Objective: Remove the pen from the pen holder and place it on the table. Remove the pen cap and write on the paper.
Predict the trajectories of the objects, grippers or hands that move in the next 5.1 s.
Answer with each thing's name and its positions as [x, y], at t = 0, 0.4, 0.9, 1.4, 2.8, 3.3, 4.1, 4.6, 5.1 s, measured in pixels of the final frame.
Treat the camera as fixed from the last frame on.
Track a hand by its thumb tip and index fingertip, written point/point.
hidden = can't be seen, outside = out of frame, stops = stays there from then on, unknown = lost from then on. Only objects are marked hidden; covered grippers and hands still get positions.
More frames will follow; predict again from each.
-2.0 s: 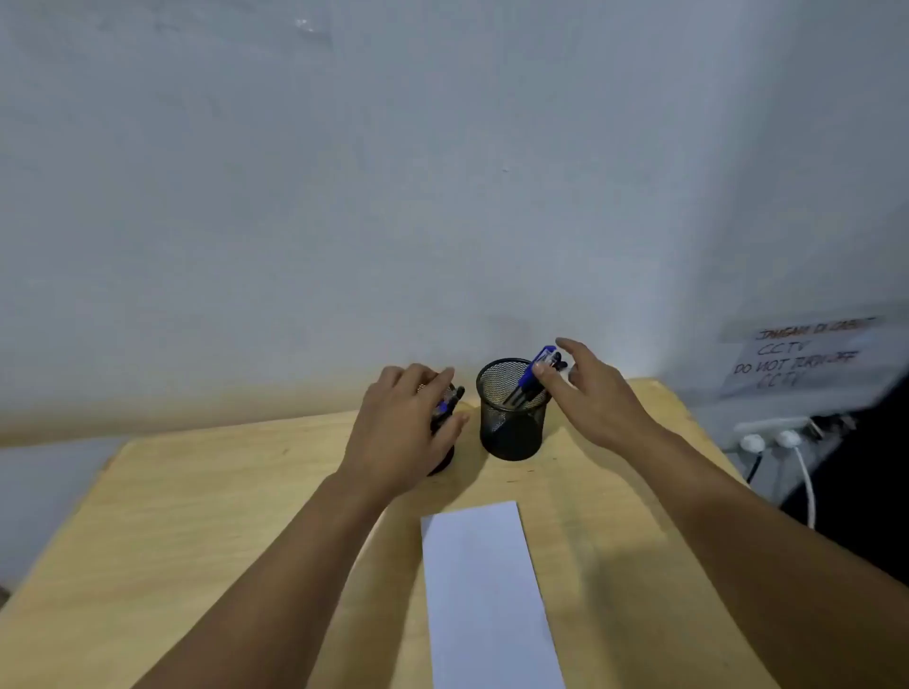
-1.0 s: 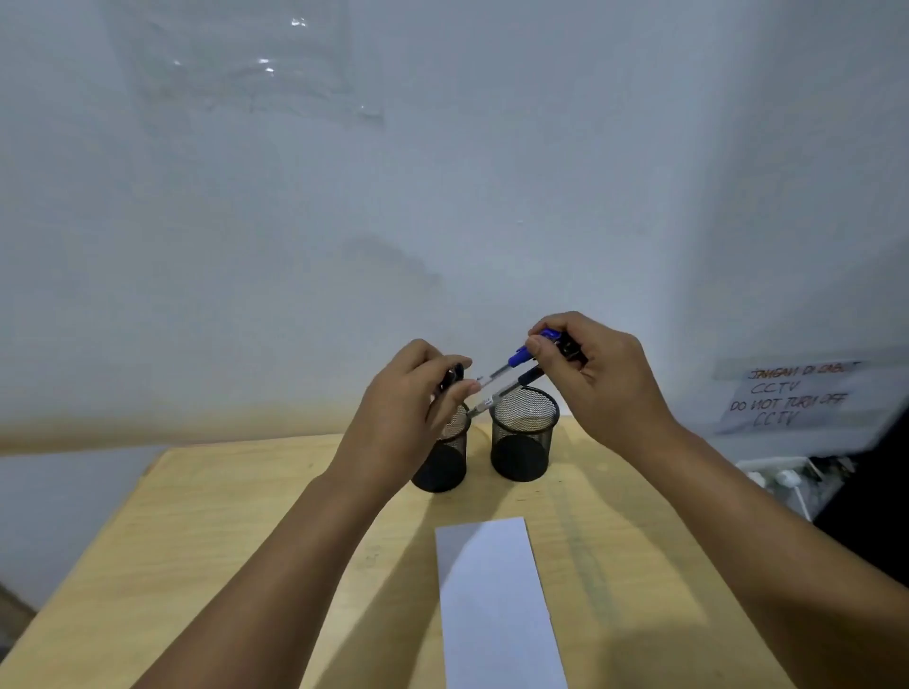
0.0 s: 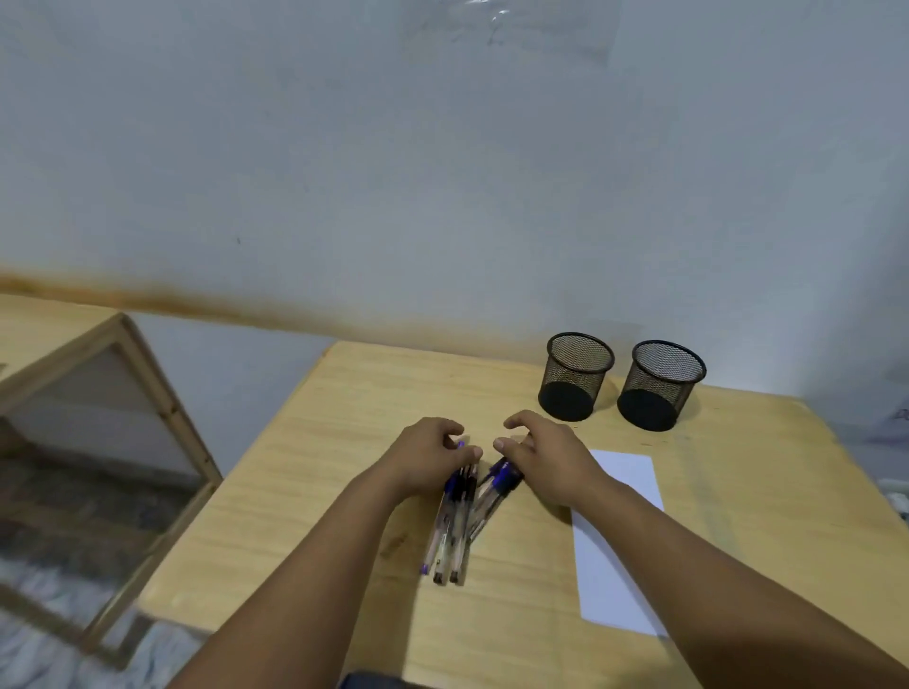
black gel pen: [490, 504] [483, 521] [489, 541] [599, 460] [660, 492] [710, 483] [656, 498] [669, 503] [654, 458]
black gel pen: [462, 526] [470, 499] stops
blue gel pen: [493, 494] [476, 526] [504, 485] hidden [491, 498] stops
blue gel pen: [440, 519] [437, 494] [467, 462] hidden [448, 496] stops
black gel pen: [450, 526] [438, 530] [460, 547] hidden [444, 521] stops
left hand: [482, 444]/[464, 428] [461, 472]/[464, 446] [478, 499]/[490, 484] [548, 490]/[551, 480] [608, 488]/[584, 518] [563, 457]/[581, 467] [543, 477]/[544, 475] [572, 525]/[563, 500] [599, 583]/[577, 526]
right hand: [496, 436]/[503, 426] [508, 491]/[492, 490] [502, 510]/[494, 512] [602, 465]/[593, 461] [627, 497]/[611, 486] [686, 480]/[659, 471] [619, 493]/[616, 487] [635, 498]/[628, 504] [603, 463]/[612, 452]

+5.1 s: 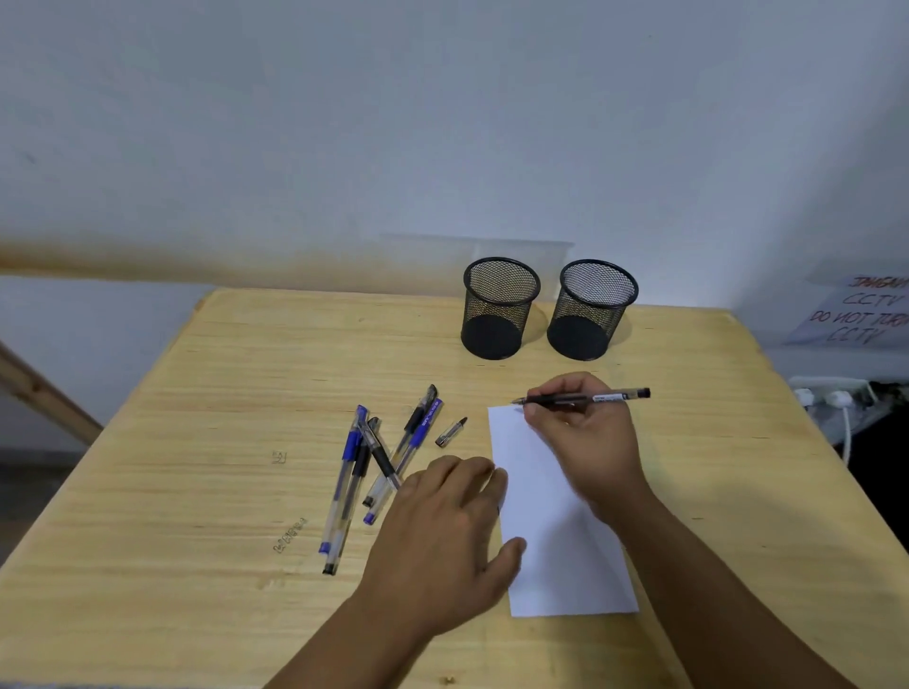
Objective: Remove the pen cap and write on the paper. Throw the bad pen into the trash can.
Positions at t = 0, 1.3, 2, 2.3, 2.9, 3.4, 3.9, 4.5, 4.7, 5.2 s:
black gel pen: [582, 398] [557, 389] [573, 381] [578, 370] [619, 405] [658, 429] [687, 458] [795, 514] [899, 527] outside
clear pen cap with black clip: [452, 432] [452, 432] [452, 432] [452, 432] [453, 433] [497, 429] [572, 454] [694, 483] [786, 499] outside
left hand: [524, 541]/[503, 479] [522, 540]/[503, 476] [522, 540]/[504, 477] [521, 546]/[503, 483] [448, 447]/[442, 449] [481, 432]/[486, 426] [561, 459]/[566, 441] [680, 480]/[690, 479] [776, 503]/[788, 492] outside
right hand: [528, 408]/[537, 396] [508, 402]/[520, 403] [523, 389]/[529, 394] [535, 377]/[535, 377] [564, 412]/[569, 407] [603, 433]/[604, 423] [626, 465]/[635, 452] [723, 502]/[727, 491] [873, 524]/[842, 499] outside

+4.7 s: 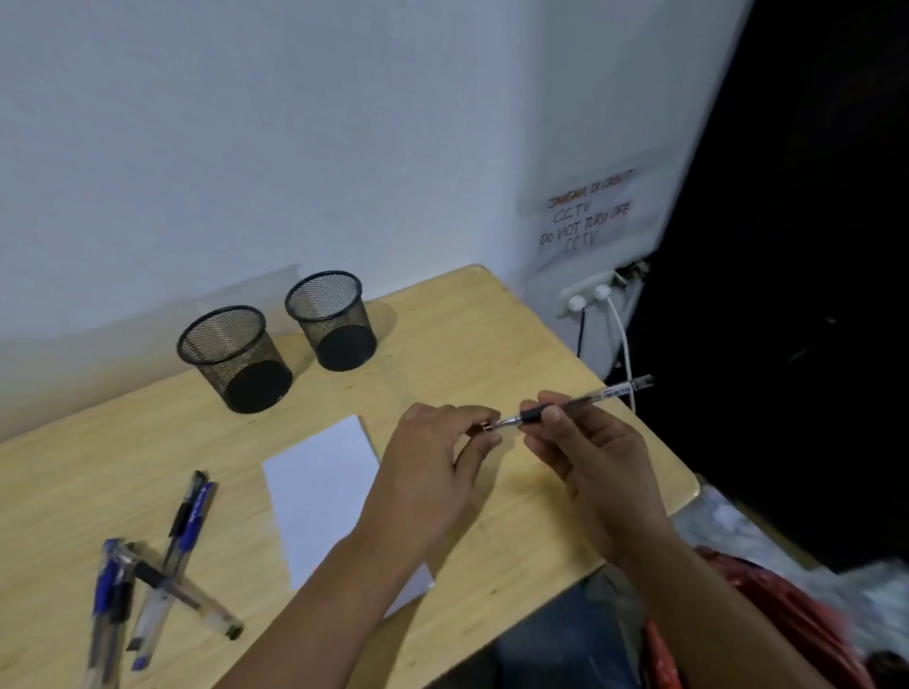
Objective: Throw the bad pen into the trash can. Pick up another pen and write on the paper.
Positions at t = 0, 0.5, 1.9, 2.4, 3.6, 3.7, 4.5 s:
black gel pen: [571, 405] [883, 517] hidden hidden hidden hidden hidden
black gel pen: [178, 588] [178, 588] [178, 588] [178, 588] [275, 512] [291, 511] [333, 477]
clear pen cap with black clip: [496, 425] [783, 500] hidden hidden hidden hidden hidden
clear pen cap with black clip: hidden hidden hidden hidden [239, 527] [250, 524] [238, 494]
left hand: [495, 430]/[504, 415] [737, 499]/[725, 431] [624, 432]/[633, 394] [286, 451]/[292, 409] [226, 539]/[231, 522] [241, 533]/[245, 519] [212, 520]/[215, 547]
right hand: [552, 414]/[537, 401] [856, 513]/[834, 496] [763, 469]/[766, 440] [432, 450]/[418, 433] [240, 528]/[233, 541] [251, 529]/[245, 538] [333, 480]/[311, 445]

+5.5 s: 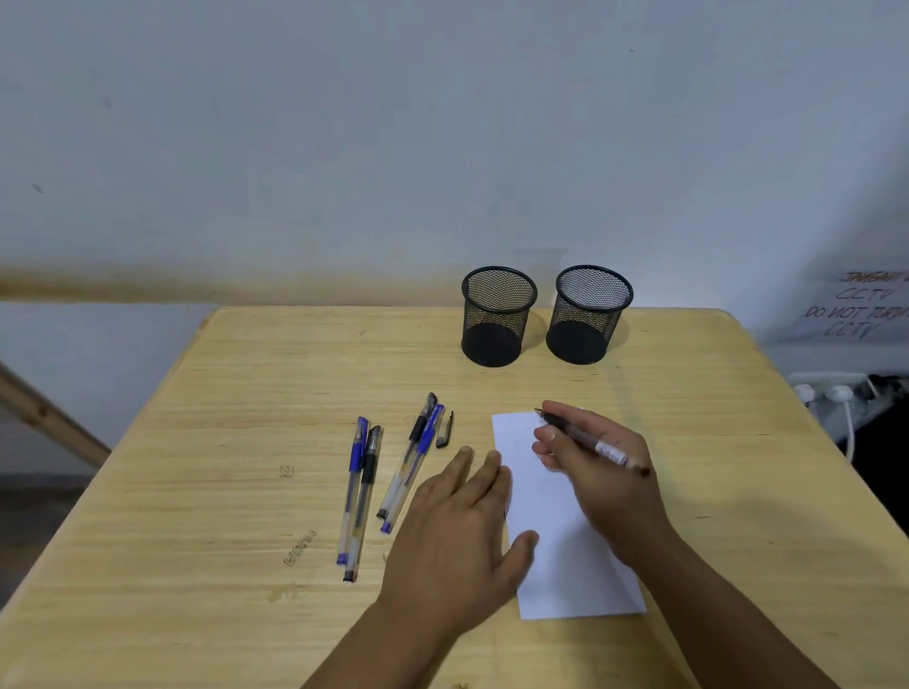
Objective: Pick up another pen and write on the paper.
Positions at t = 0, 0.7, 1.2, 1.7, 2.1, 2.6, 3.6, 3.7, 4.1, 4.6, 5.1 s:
black gel pen: [592, 442] [557, 383] [551, 384] [548, 389] [553, 389] [550, 388] [557, 388] [555, 389] [557, 388] [560, 386] [581, 372]
right hand: [548, 430]/[545, 406] [513, 402]/[521, 396] [507, 404]/[517, 402] [503, 407]/[512, 406] [509, 406]/[516, 407] [508, 407]/[516, 407] [512, 405]/[519, 404] [511, 407]/[519, 406] [513, 405]/[521, 405] [515, 404]/[525, 405] [531, 388]/[532, 386]

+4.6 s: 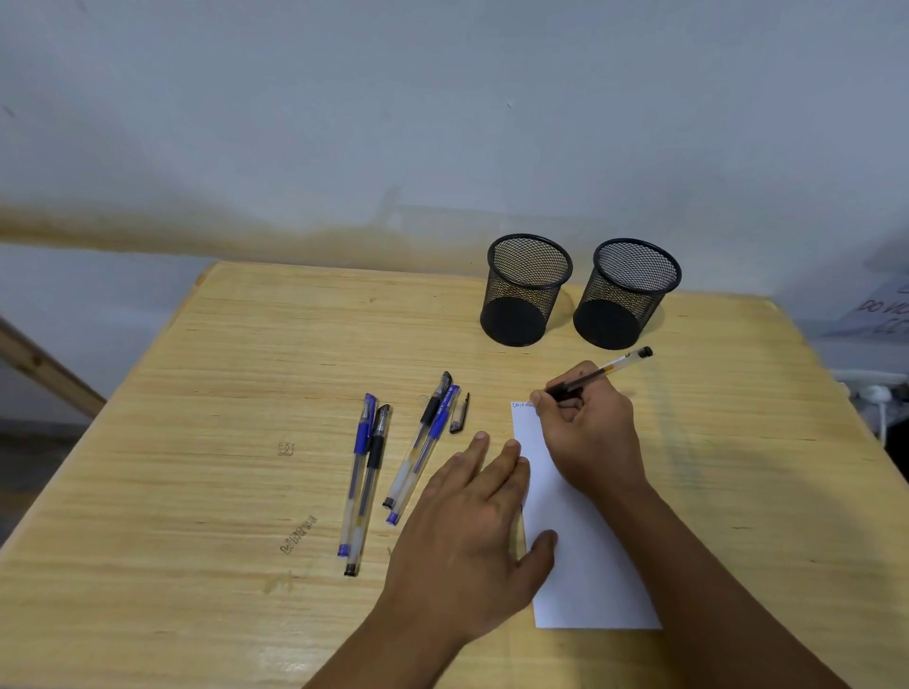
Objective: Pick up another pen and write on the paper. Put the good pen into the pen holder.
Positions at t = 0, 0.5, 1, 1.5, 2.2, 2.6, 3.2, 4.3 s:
black gel pen: [592, 375] [615, 361] [629, 386] [644, 408] [658, 441] [632, 468] [628, 504] [612, 281]
clear pen cap with black clip: [460, 412] [460, 412] [462, 415] [463, 409] [516, 460] [541, 483] [530, 499] hidden
left hand: [553, 531]/[529, 453] [558, 533]/[528, 445] [469, 427]/[459, 434] [447, 415]/[441, 435] [506, 475]/[509, 458] [521, 497]/[526, 479] [535, 517]/[539, 496] [542, 322]/[485, 267]
right hand: [538, 390]/[549, 393] [559, 375]/[560, 373] [566, 402]/[570, 399] [586, 425]/[589, 420] [604, 442]/[600, 428] [580, 483]/[587, 477] [578, 519]/[583, 500] [629, 311]/[618, 298]

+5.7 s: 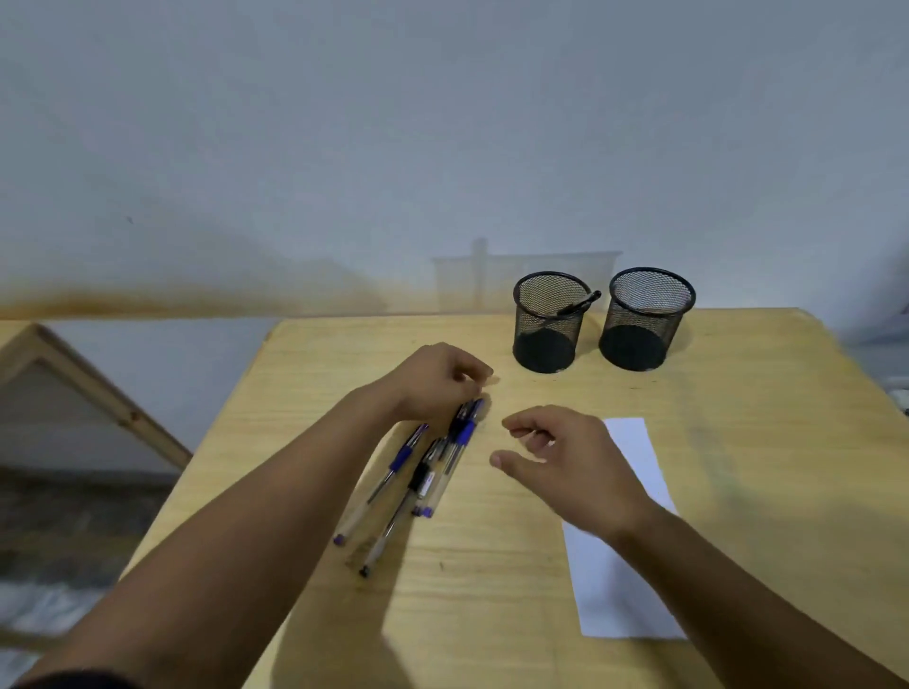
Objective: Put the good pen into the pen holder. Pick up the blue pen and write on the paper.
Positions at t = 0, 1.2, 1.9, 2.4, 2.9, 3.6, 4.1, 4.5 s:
blue gel pen: [454, 457] [462, 463] [647, 500] [710, 553] [707, 557] [708, 549] [703, 516] [695, 435]
clear pen cap with blue clip: hidden hidden [561, 460] [624, 518] [608, 519] [513, 440] [511, 419] [515, 420]
left hand: [478, 380]/[491, 374] [481, 382]/[493, 381] [548, 458]/[541, 447] [610, 516]/[602, 501] [607, 517]/[619, 508] [512, 438]/[512, 438] [526, 455]/[525, 456] [608, 547]/[566, 458]
right hand: [492, 452]/[500, 418] [444, 520]/[471, 464] [673, 525]/[660, 505] [646, 541]/[632, 515] [634, 534]/[633, 528] [659, 507]/[657, 457] [661, 466]/[639, 458] [630, 428]/[628, 412]

